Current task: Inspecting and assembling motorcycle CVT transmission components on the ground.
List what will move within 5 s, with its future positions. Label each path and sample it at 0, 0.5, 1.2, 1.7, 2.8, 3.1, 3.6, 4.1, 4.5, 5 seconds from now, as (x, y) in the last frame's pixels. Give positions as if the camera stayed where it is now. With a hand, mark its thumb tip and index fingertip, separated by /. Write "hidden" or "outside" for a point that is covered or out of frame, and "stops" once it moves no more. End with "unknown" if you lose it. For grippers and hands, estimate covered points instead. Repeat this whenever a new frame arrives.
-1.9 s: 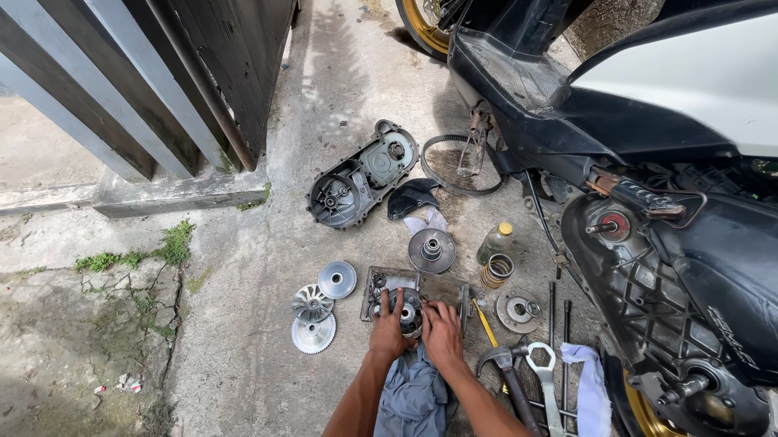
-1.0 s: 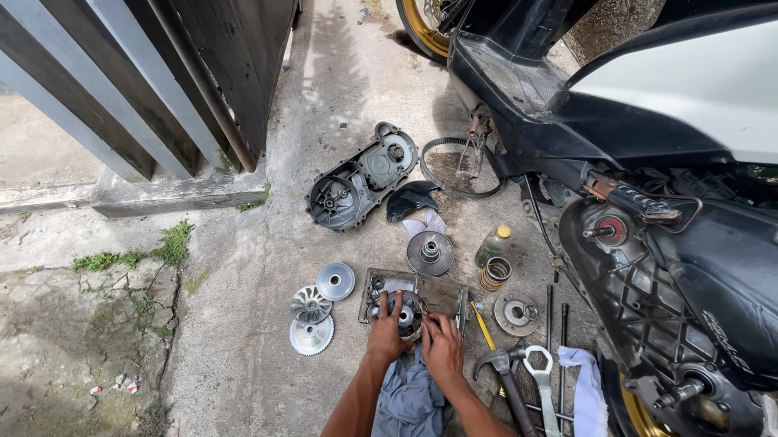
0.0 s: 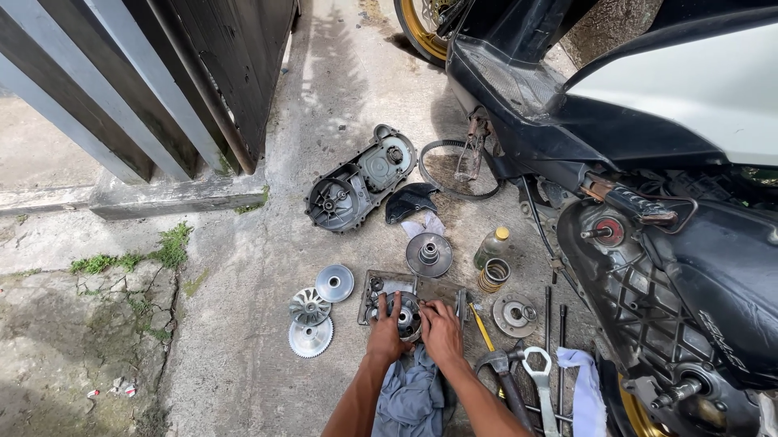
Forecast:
right hand: (423, 316)/(422, 311) (424, 332)/(422, 321) (423, 331)/(422, 319) (424, 323)/(422, 311) (425, 323)/(424, 314) (425, 332)/(424, 321) (426, 318)/(424, 309) (424, 334)/(423, 320) (426, 334)/(425, 320) (427, 320)/(425, 311)

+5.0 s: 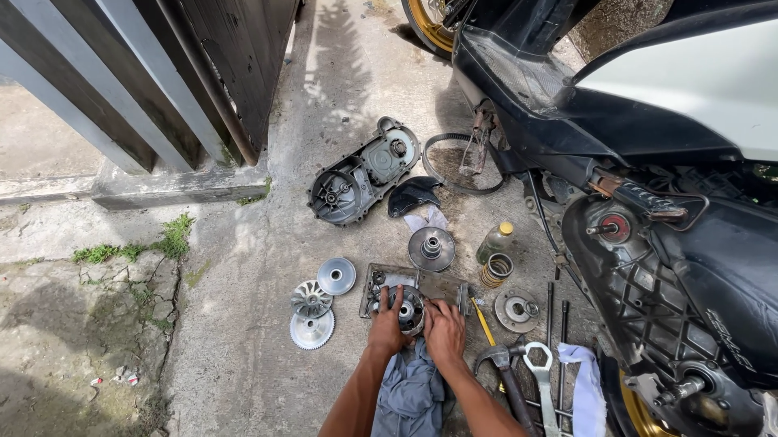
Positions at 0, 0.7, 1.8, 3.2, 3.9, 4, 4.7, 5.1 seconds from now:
small piece of sandpaper: hidden hidden (423, 310) (412, 324) (415, 323) (410, 328) (409, 325) (417, 318)
right hand: (427, 317)/(426, 308) (453, 318)/(453, 323) (438, 318)/(427, 316) (420, 334)/(414, 324) (421, 333)/(416, 323) (417, 339)/(412, 329) (418, 335)/(412, 326) (422, 330)/(415, 321)

